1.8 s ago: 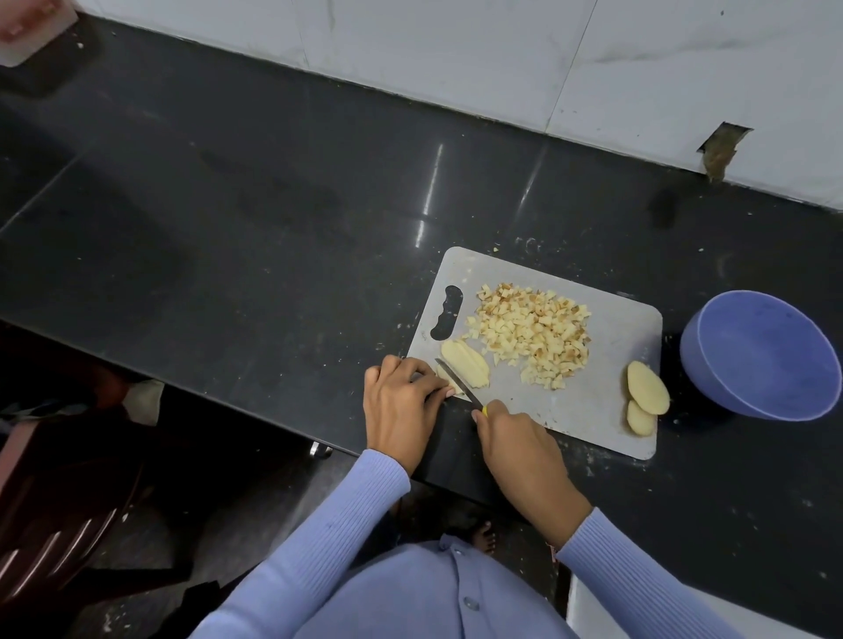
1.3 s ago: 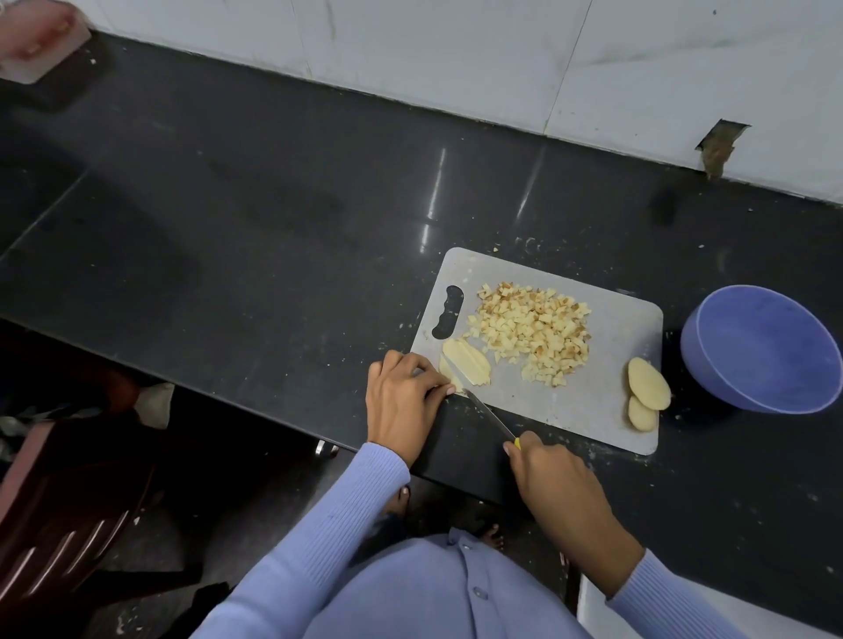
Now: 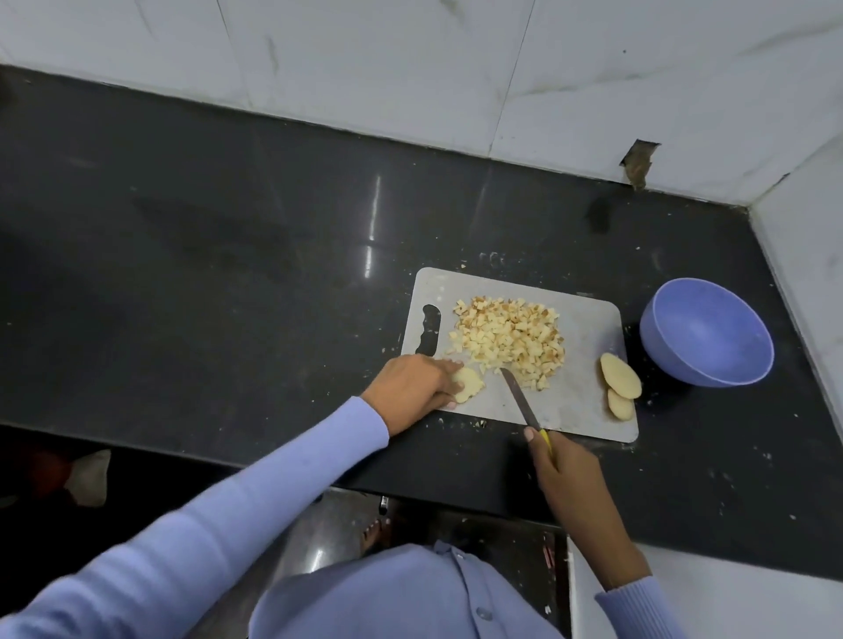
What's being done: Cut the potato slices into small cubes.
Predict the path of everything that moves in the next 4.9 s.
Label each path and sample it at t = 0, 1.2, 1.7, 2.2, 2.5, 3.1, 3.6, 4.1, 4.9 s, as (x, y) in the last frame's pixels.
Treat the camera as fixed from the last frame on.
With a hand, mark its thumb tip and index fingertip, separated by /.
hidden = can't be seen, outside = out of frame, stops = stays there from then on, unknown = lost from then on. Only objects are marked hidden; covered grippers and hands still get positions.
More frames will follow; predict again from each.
yellow-handled knife: (529, 415) (495, 439) (484, 406) (494, 448) (498, 425) (476, 419) (495, 425) (481, 420) (478, 405)
left hand: (451, 392)/(457, 383) (458, 415)/(462, 386) (452, 419)/(455, 394) (452, 414)/(454, 393) (451, 418)/(455, 397) (446, 415)/(447, 401) (447, 410)/(447, 402) (450, 416)/(449, 407) (448, 407)/(450, 399)
right hand: (527, 427)/(532, 464) (494, 451)/(502, 473) (480, 412)/(485, 438) (490, 458)/(501, 481) (497, 432)/(501, 458) (474, 429)/(482, 452) (492, 432)/(497, 460) (479, 430)/(483, 460) (475, 413)/(480, 441)

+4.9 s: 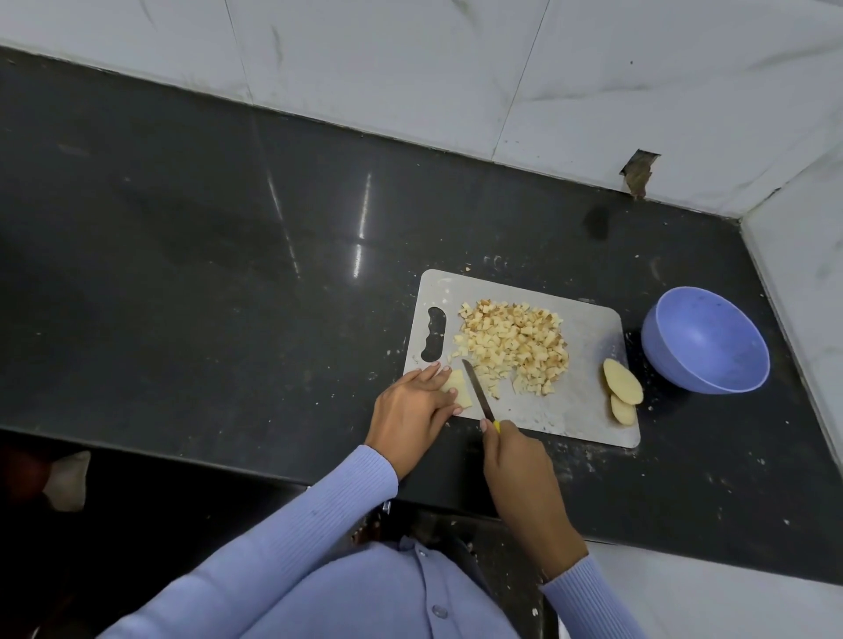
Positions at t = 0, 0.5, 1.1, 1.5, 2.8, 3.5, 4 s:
yellow-handled knife: (487, 410) (492, 447) (483, 415) (468, 408) (477, 410) (466, 425) (483, 447)
left hand: (455, 411)/(457, 403) (452, 409)/(453, 408) (447, 412)/(448, 406) (444, 413)/(446, 408) (441, 403)/(441, 403) stops
right hand: (485, 418)/(488, 445) (490, 458)/(499, 482) (481, 422)/(485, 449) (465, 413)/(470, 437) (475, 417)/(478, 447) (465, 433)/(472, 451) (482, 455)/(489, 480)

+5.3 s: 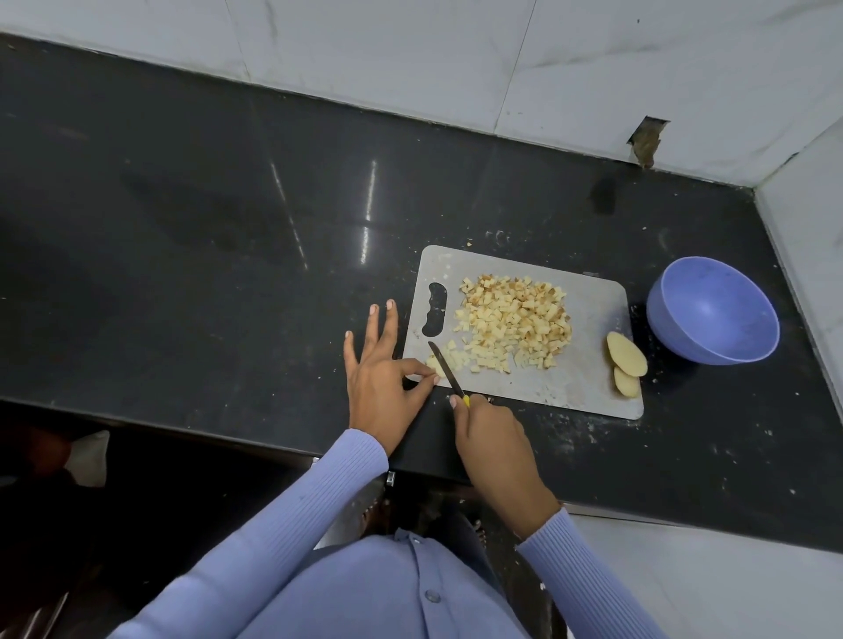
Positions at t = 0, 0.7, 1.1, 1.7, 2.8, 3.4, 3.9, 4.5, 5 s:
yellow-handled knife: (457, 387) (481, 423) (529, 388) (512, 313) (573, 291) (681, 338) (685, 359) (670, 345) (546, 331)
large oval potato slice: (627, 354) (627, 354) (627, 354) (627, 354) (627, 354) (627, 354) (634, 356) (609, 325) (465, 356)
left hand: (434, 374)/(431, 374) (432, 376)/(431, 376) (445, 372)/(440, 347) (450, 354)/(456, 324) (488, 329)/(505, 315) (568, 352)/(582, 340) (617, 369)/(627, 346) (587, 318)/(583, 318) (449, 345)/(441, 352)
right hand: (455, 391)/(463, 412) (480, 430)/(494, 451) (519, 399)/(532, 435) (483, 350)/(506, 345) (532, 326)/(549, 325) (640, 363)/(656, 370) (660, 385)/(667, 391) (644, 369)/(650, 375) (531, 361)/(554, 368)

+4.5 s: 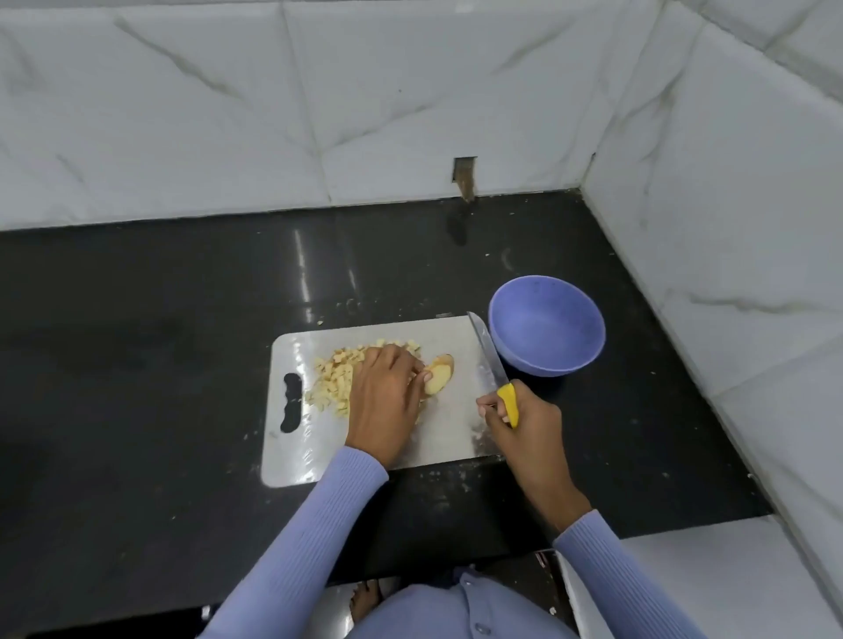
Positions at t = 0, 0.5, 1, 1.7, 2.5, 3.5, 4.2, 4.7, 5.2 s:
yellow-handled knife: (501, 375) (378, 401) (334, 428) (347, 460) (366, 470) (373, 480) (355, 477) (384, 494) (336, 467)
large oval potato slice: (437, 375) (310, 450) (307, 463) stops
left hand: (421, 373)/(416, 374) (294, 443)/(292, 451) (309, 466)/(304, 435) (329, 477)/(314, 469) (333, 479)/(314, 472) (330, 475)/(315, 475) (328, 471)/(315, 470) (321, 470)/(314, 469) (323, 477)/(313, 476)
right hand: (486, 406)/(490, 411) (378, 433)/(387, 441) (342, 462)/(344, 465) (348, 468)/(366, 483) (369, 482)/(387, 499) (377, 492)/(397, 512) (356, 488)/(377, 500) (384, 506)/(403, 520) (337, 476)/(359, 492)

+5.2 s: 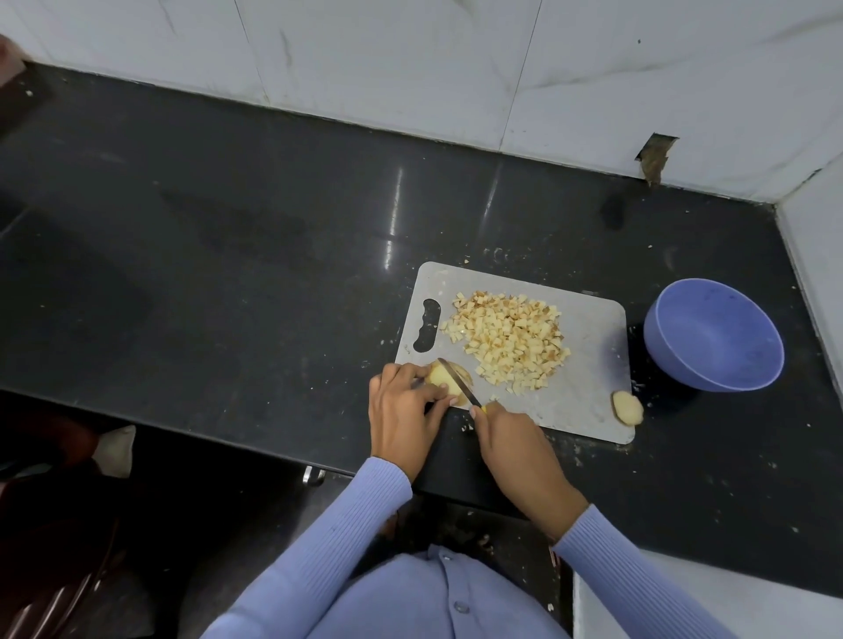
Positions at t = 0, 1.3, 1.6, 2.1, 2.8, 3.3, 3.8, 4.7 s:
yellow-handled knife: (470, 397) (489, 415) (462, 392) (497, 438) (476, 405) (464, 400) (501, 434) (475, 418)
right hand: (472, 404)/(484, 427) (489, 425)/(503, 451) (462, 399)/(473, 418) (498, 447)/(513, 466) (476, 411)/(491, 442) (463, 407)/(476, 430) (501, 443)/(515, 469) (476, 426)/(490, 441)

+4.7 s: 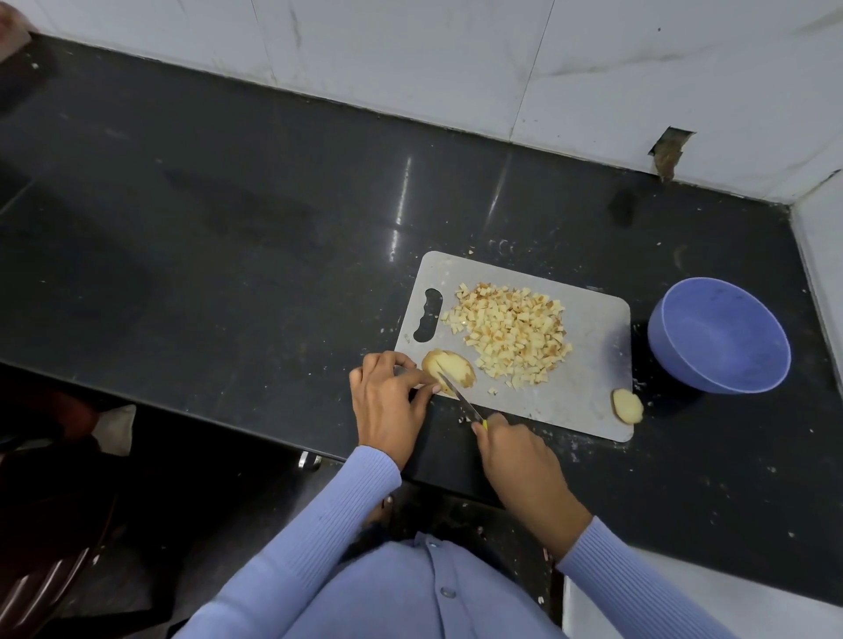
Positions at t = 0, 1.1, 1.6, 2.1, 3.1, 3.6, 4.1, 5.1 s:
yellow-handled knife: (473, 410) (537, 414) (500, 398) (501, 399) (490, 411) (468, 385) (485, 414) (482, 417)
left hand: (432, 388)/(431, 383) (442, 384)/(460, 372) (427, 388)/(444, 355) (438, 384)/(447, 358) (452, 381)/(455, 381) (446, 381)/(451, 374) (447, 383)/(451, 380) (440, 388)/(443, 381)
right hand: (474, 418)/(487, 434) (535, 425)/(538, 464) (500, 406)/(507, 447) (497, 404)/(500, 440) (487, 418)/(488, 445) (466, 388)/(467, 422) (483, 419)/(484, 445) (478, 422)/(484, 449)

